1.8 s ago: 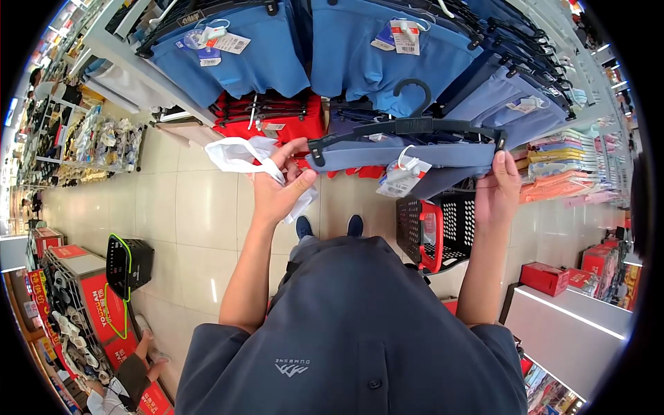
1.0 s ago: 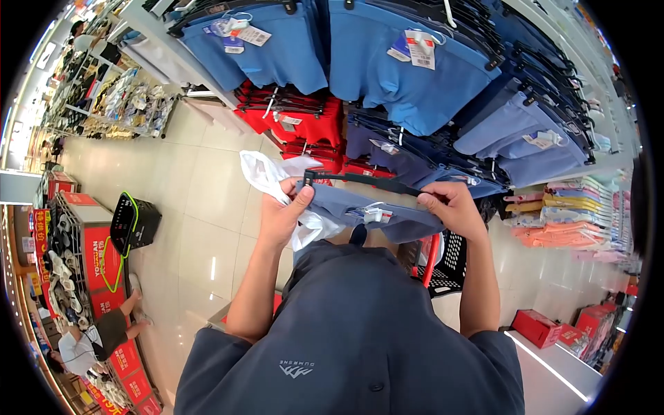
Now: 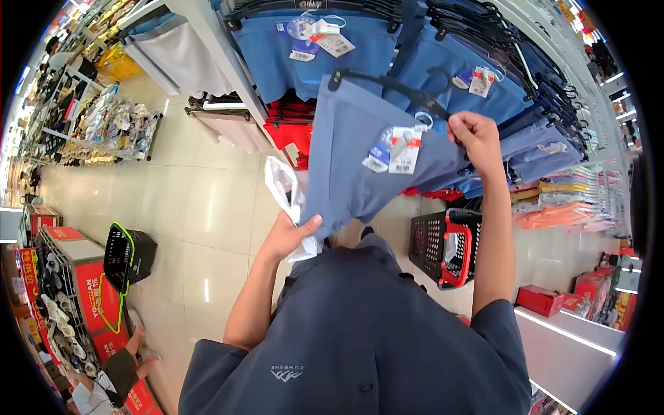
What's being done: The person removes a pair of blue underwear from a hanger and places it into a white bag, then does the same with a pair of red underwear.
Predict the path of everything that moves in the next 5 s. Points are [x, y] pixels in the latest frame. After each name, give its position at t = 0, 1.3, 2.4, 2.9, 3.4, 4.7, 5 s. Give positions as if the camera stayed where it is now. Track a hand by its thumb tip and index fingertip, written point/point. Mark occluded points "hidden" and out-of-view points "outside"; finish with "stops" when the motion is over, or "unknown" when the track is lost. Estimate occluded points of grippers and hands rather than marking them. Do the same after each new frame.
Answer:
gray-blue underwear on a clip hanger: [373, 154] [321, 68] stops
white plastic bag: [286, 195] [285, 197] [437, 198] [450, 197] [385, 190] [405, 187] [415, 192]
left hand: [320, 218]/[311, 193] [302, 205]/[312, 202] [454, 216]/[460, 215] [469, 219]/[472, 221] [416, 195]/[419, 198] [426, 239]/[418, 209] [411, 226]/[401, 211]
right hand: [451, 118]/[449, 131] [360, 184]/[350, 178] [399, 196]/[392, 182] [417, 199]/[411, 189] [411, 241]/[411, 233] [435, 225]/[437, 206] [476, 226]/[489, 217]

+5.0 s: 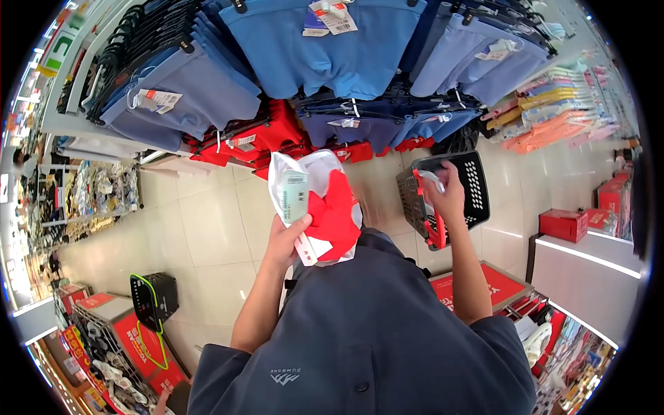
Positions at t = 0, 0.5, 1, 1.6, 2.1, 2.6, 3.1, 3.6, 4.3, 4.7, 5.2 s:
white plastic bag: [309, 176] [222, 230] [169, 258] [144, 276] [135, 240] [146, 202] [131, 225] [128, 227] [174, 219] [193, 230] [167, 201]
red underwear: [334, 218] [287, 233] [202, 267] [167, 267] [168, 245] [159, 242] [151, 238] [160, 243] [205, 222] [194, 223] [177, 209]
black shopping basket with red handle: [444, 195] [440, 196] [407, 206] [383, 206] stops
left hand: [308, 217]/[305, 200] [256, 242]/[256, 223] [181, 279]/[187, 261] [163, 279]/[162, 260] [151, 251]/[153, 232] [166, 237]/[166, 226] [144, 241]/[149, 222] [152, 242]/[148, 231] [180, 213]/[188, 218] [183, 226]/[172, 220] [175, 232]/[175, 225]
right hand: [427, 181]/[443, 164] [425, 213]/[427, 217] [394, 224]/[397, 226] [242, 224]/[239, 200] [178, 214]/[175, 208] [158, 228]/[139, 210] [158, 246]/[143, 223] [164, 247]/[167, 238] [209, 213]/[210, 205] [188, 215]/[196, 209] [171, 235]/[180, 227]

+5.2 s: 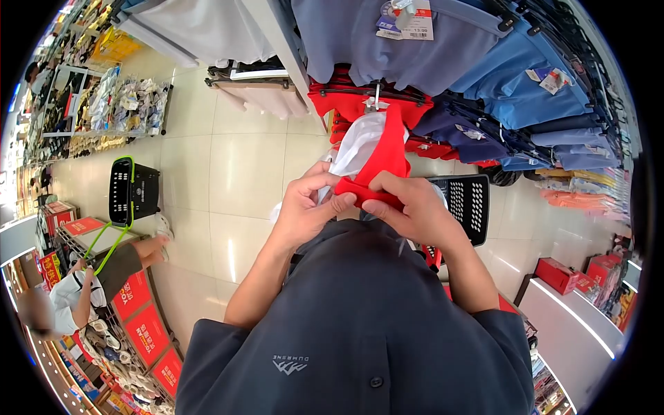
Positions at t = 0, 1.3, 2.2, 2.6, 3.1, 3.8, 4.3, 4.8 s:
white plastic bag: [353, 150] [337, 154] [359, 157] [345, 157] [355, 170] [302, 146] [329, 159] [420, 162]
red underwear: [382, 171] [379, 200] [377, 199] [383, 208] [386, 204] [345, 193] [354, 203] [439, 195]
black shopping basket with red handle: [456, 211] [456, 211] [456, 211] [456, 211] [456, 211] [456, 211] [460, 215] [486, 210]
left hand: [354, 198]/[356, 188] [363, 198]/[365, 173] [368, 193]/[369, 185] [367, 202]/[369, 190] [361, 197]/[359, 193] [312, 180]/[314, 177] [328, 187]/[330, 187] [411, 183]/[408, 180]
right hand: [368, 205]/[382, 197] [396, 208]/[389, 197] [385, 199]/[389, 204] [384, 208]/[390, 210] [414, 213]/[407, 205] [416, 204]/[416, 202] [444, 227]/[447, 227] [502, 169]/[510, 159]

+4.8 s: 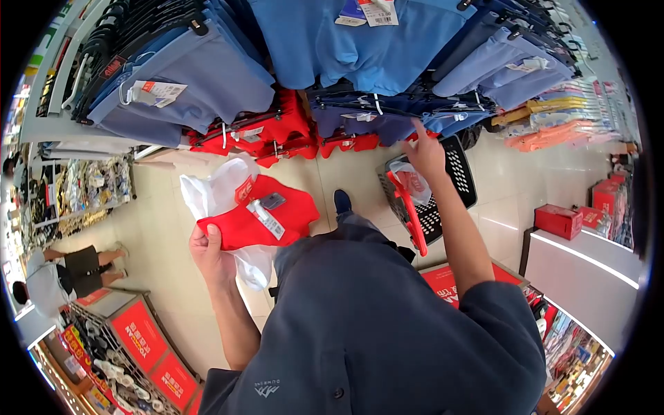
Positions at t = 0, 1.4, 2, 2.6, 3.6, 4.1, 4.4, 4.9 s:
white plastic bag: [223, 197] [228, 206] [191, 223] [180, 217] [178, 229] [201, 222] [215, 220] [199, 220]
red underwear: [261, 218] [278, 231] [230, 251] [215, 245] [217, 254] [241, 247] [260, 253] [237, 261]
black clip hanger: hidden [111, 72] [103, 80] [106, 82] [169, 11] [262, 205] [281, 236] [257, 253]
left hand: [210, 223]/[219, 217] [247, 228]/[253, 222] [204, 252]/[214, 246] [194, 241]/[201, 237] [198, 249]/[205, 240] [232, 242]/[236, 237] [247, 240]/[248, 232] [215, 246]/[230, 244]
right hand: [403, 144]/[412, 127] [414, 70]/[407, 57] [182, 73]/[189, 50] [199, 48]/[174, 37] outside [354, 211]/[351, 213] [361, 222]/[361, 226] [345, 244]/[344, 243]

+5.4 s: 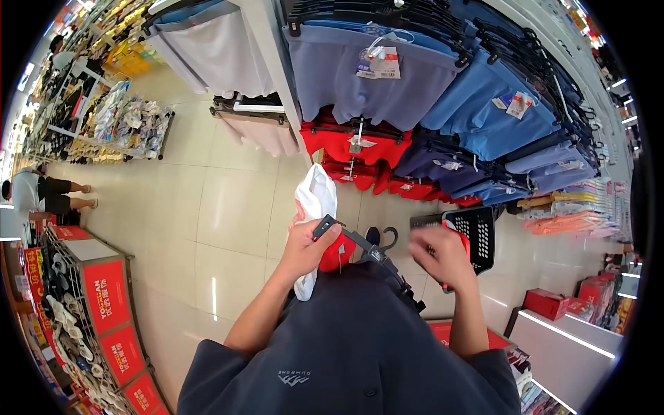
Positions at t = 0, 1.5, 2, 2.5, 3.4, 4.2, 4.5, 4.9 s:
white plastic bag: [314, 202] [379, 191] [376, 194] [370, 196] [386, 201] [378, 263] [369, 248] [338, 249]
red underwear: [336, 251] [403, 231] [391, 238] [386, 242] [397, 247] [407, 236] [417, 220] [397, 220]
black clip hanger: [373, 253] [451, 225] [431, 215] [413, 228] [424, 232] [440, 211] [434, 194] [403, 183]
left hand: [338, 226]/[335, 238] [396, 222]/[391, 219] [387, 226]/[384, 223] [381, 227]/[378, 225] [394, 231]/[388, 229] [361, 213]/[358, 206] [345, 198]/[345, 189] [311, 190]/[312, 179]
right hand: [416, 249]/[417, 239] [427, 234]/[421, 213] [421, 212]/[416, 215] [401, 220]/[401, 220] [409, 223]/[413, 227] [449, 238]/[446, 228] [471, 229]/[465, 219] [456, 210]/[458, 218]

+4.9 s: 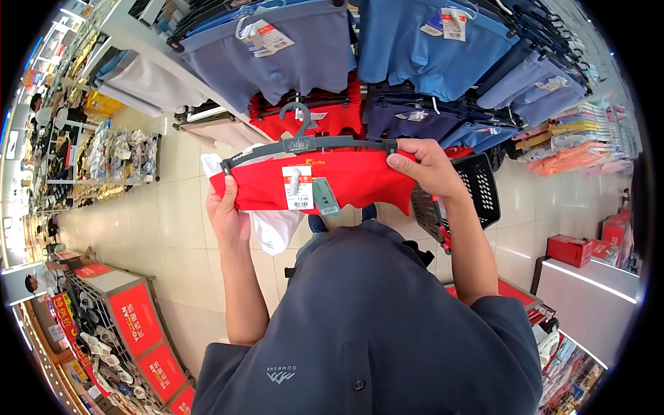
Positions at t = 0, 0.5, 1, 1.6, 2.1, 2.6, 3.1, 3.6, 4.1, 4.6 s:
white plastic bag: [270, 225] [207, 194] [232, 197] [249, 187] [261, 179] [283, 165] [242, 175] [271, 154] [343, 148] [351, 157]
red underwear: [316, 184] [318, 159] [286, 223] [306, 222] [323, 211] [341, 199] [389, 156] [370, 180] [367, 195] [381, 192]
black clip hanger: [301, 144] [291, 176] [272, 213] [301, 205] [316, 194] [330, 186] [378, 118] [386, 140] [369, 169] [386, 178]
left hand: [227, 175]/[231, 165] [249, 201]/[249, 187] [267, 207]/[275, 207] [296, 198]/[301, 195] [311, 188]/[316, 186] [329, 184]/[331, 178] [274, 170]/[272, 159] [296, 169]/[301, 168] [356, 181]/[355, 183] [368, 190]/[367, 187]
right hand: [388, 158]/[399, 168] [302, 189]/[312, 182] [283, 218]/[289, 213] [309, 210]/[310, 204] [322, 194]/[330, 191] [331, 188]/[335, 175] [467, 134]/[463, 124] [451, 160]/[448, 150] [370, 169]/[372, 166] [404, 183]/[404, 161]

